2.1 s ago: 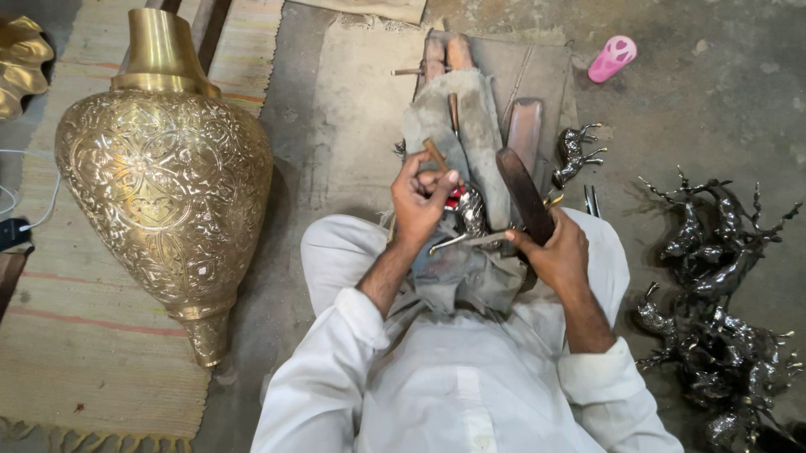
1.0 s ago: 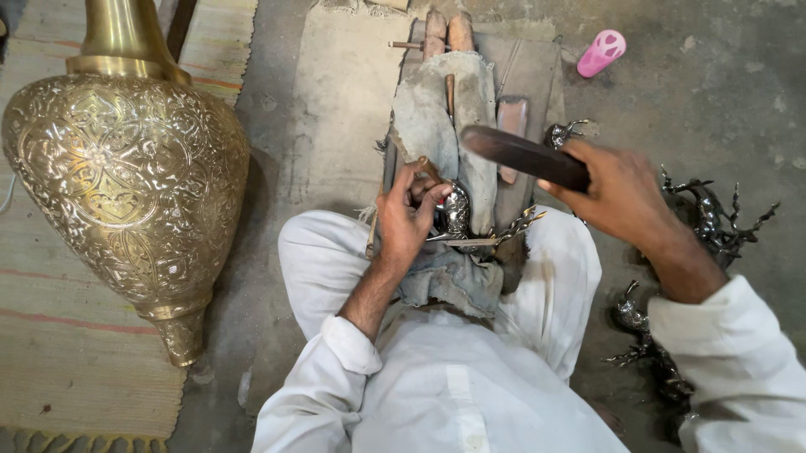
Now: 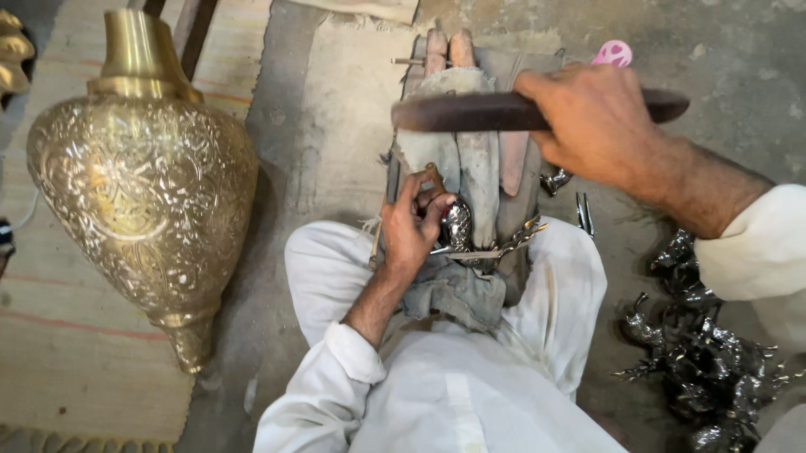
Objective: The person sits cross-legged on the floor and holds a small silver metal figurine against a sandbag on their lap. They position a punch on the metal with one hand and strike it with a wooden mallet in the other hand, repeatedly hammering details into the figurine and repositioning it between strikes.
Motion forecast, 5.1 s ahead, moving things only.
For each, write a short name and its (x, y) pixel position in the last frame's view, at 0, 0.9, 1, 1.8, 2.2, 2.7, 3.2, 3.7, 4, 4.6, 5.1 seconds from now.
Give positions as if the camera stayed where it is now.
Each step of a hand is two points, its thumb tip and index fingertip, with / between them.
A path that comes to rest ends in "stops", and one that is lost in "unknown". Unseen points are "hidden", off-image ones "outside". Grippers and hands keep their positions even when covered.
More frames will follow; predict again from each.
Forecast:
dark wooden mallet stick: (539, 111) (554, 122) (566, 126) (572, 129) (581, 135) (557, 126) (582, 133) (568, 132) (580, 135) (573, 124) (573, 122)
right hand: (547, 136)/(532, 112) (549, 142)/(542, 109) (552, 146)/(541, 115) (554, 148)/(557, 118) (565, 152)/(562, 127) (558, 152)/(554, 123) (568, 152)/(555, 124) (559, 148)/(549, 119) (561, 150)/(549, 121) (560, 146)/(551, 115) (561, 151)/(555, 116)

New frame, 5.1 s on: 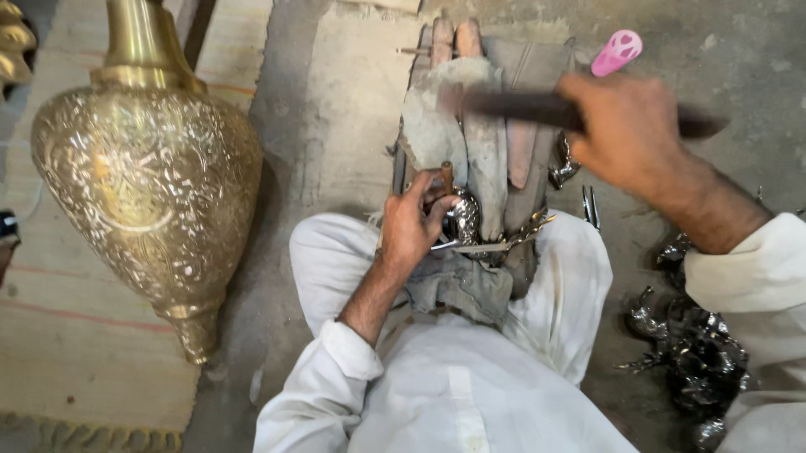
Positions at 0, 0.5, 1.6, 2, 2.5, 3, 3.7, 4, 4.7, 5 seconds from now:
dark wooden mallet stick: (582, 113) (590, 118) (600, 130) (608, 147) (615, 150) (605, 142) (610, 145) (608, 139) (608, 141) (608, 128)
small brown punch: (448, 181) (448, 179) (459, 180) (459, 183) (459, 183) (465, 181) (451, 187) (452, 185) stops
left hand: (455, 197)/(442, 171) (454, 195)/(443, 168) (452, 194)/(458, 166) (446, 197)/(456, 166) (450, 197)/(458, 165) (458, 197)/(463, 164) (442, 198)/(447, 173) (442, 198)/(446, 173) (456, 197)/(454, 168) (457, 202)/(454, 168)
right hand: (569, 143)/(563, 107) (576, 137)/(567, 106) (583, 149)/(603, 136) (597, 168)/(587, 138) (596, 162)/(592, 135) (598, 152)/(603, 130) (589, 165)/(581, 138) (585, 161)/(574, 129) (592, 155)/(584, 133) (599, 140)/(598, 115)

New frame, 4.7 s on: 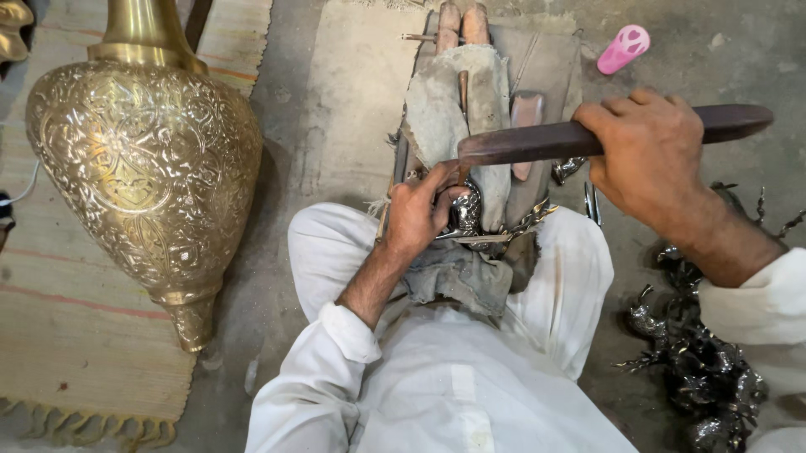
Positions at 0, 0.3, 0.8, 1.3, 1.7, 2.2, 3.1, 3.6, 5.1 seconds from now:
dark wooden mallet stick: (615, 135) (614, 122) (587, 146) (599, 122) (619, 146) (612, 141) (623, 122) (609, 144) (641, 151)
small brown punch: (460, 176) (460, 175) (455, 160) (475, 164) (475, 168) (481, 165) (475, 159) (478, 172) (483, 177)
left hand: (458, 190)/(458, 159) (459, 194)/(457, 160) (462, 179)/(449, 148) (476, 181)/(470, 151) (475, 181)/(474, 154) (480, 182)/(478, 153) (477, 177)/(474, 143) (480, 188)/(478, 159) (484, 192)/(481, 165)
right hand: (597, 149)/(590, 127) (605, 134)/(605, 107) (586, 171)/(596, 151) (595, 148)/(606, 123) (607, 164)/(599, 134) (603, 152)/(607, 126) (618, 140)/(624, 114) (601, 157)/(601, 133) (616, 153)/(626, 134)

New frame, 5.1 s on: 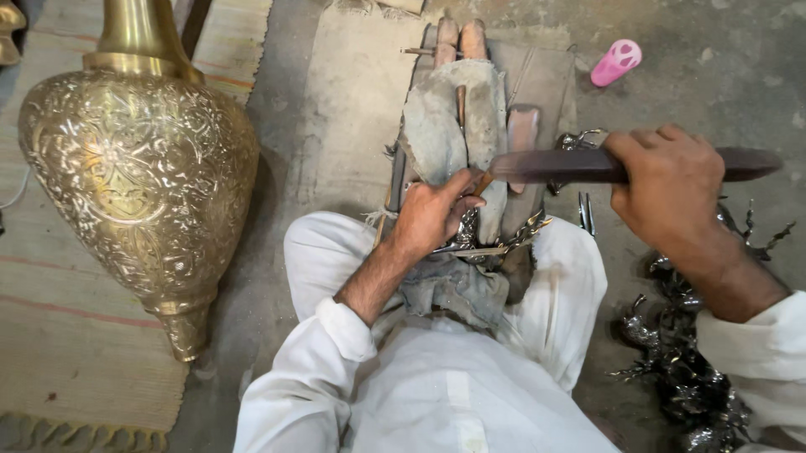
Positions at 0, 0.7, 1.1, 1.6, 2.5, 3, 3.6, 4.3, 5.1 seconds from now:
dark wooden mallet stick: (633, 165) (627, 161) (619, 163) (624, 177) (626, 177) (618, 173) (646, 167) (563, 216) (595, 236)
small brown punch: (479, 187) (460, 177) (479, 198) (471, 195) (482, 191) (481, 192) (471, 190) (467, 184) (490, 205)
left hand: (480, 202)/(478, 176) (469, 192)/(459, 162) (475, 209)/(477, 187) (473, 206)/(469, 191) (478, 206)/(472, 189) (475, 207)/(474, 185) (473, 202)/(471, 179) (468, 204)/(472, 171) (480, 216)/(494, 195)
right hand: (610, 166)/(619, 147) (616, 175)/(610, 147) (602, 175)/(613, 159) (613, 184)/(607, 162) (615, 186)/(620, 159) (612, 196)/(614, 174) (627, 176)/(613, 146) (555, 246)/(565, 229) (583, 247)/(593, 224)

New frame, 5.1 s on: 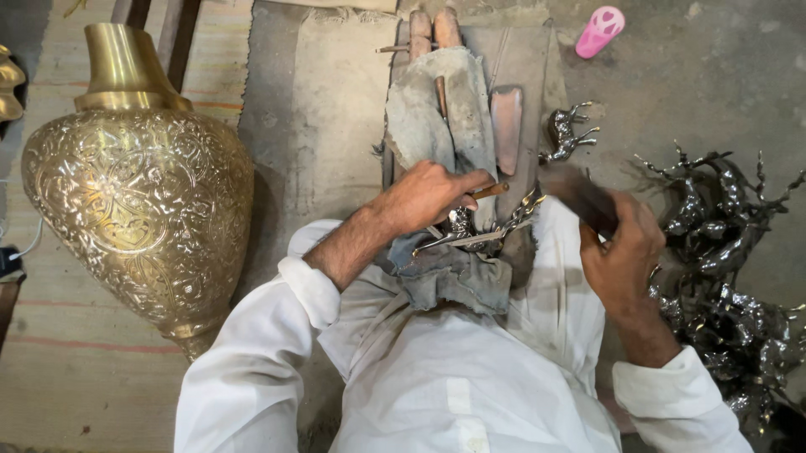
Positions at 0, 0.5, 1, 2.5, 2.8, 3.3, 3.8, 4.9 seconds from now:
dark wooden mallet stick: (597, 210) (597, 212) (620, 203) (577, 200) (610, 185) (610, 181) (622, 193) (612, 190)
small brown punch: (486, 193) (482, 190) (489, 189) (470, 193) (471, 193) (474, 194) (469, 197) (470, 203)
left hand: (477, 205)/(489, 182) (475, 203)/(487, 179) (478, 202)/(492, 177) (467, 206)/(468, 183) (465, 206)/(467, 185) (452, 207)/(468, 185) (450, 208)/(472, 184) (455, 213)/(465, 195)
right hand: (587, 222)/(594, 198) (591, 224)/(598, 194) (585, 212)/(605, 192) (573, 215)/(586, 193) (601, 192)/(620, 172) (608, 194)/(598, 167) (608, 197)/(606, 170) (601, 204)/(604, 174)

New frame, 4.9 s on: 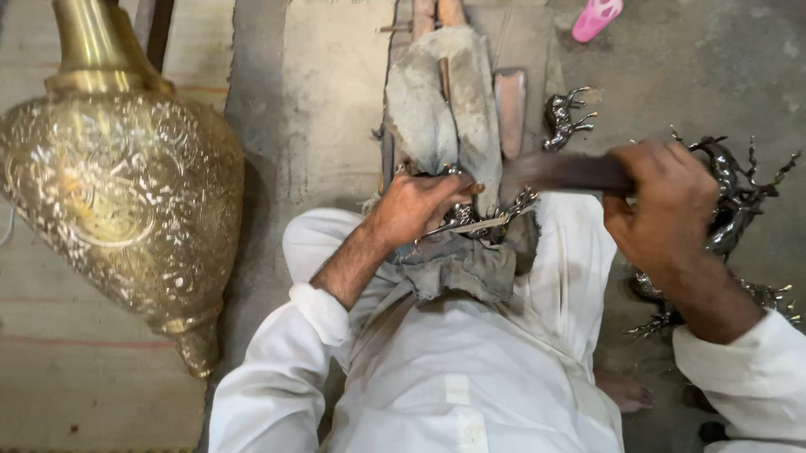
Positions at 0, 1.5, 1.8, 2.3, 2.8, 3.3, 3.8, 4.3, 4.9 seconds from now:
dark wooden mallet stick: (615, 175) (617, 143) (594, 132) (607, 121) (601, 147) (592, 119) (618, 119) (610, 116) (615, 122)
small brown punch: (470, 190) (462, 178) (466, 175) (467, 176) (458, 180) (454, 178) (455, 180) stops
left hand: (454, 201)/(465, 182) (455, 191)/(457, 166) (453, 191)/(461, 161) (457, 192)/(463, 162) (454, 197)/(454, 166) (454, 195)/(448, 167) (459, 197)/(450, 169) stops
right hand: (603, 189)/(607, 158) (594, 155)/(583, 127) (591, 144)/(591, 123) (602, 145)/(598, 125) (594, 166)/(586, 133) (587, 140)/(568, 109) (590, 136)/(573, 108) stops

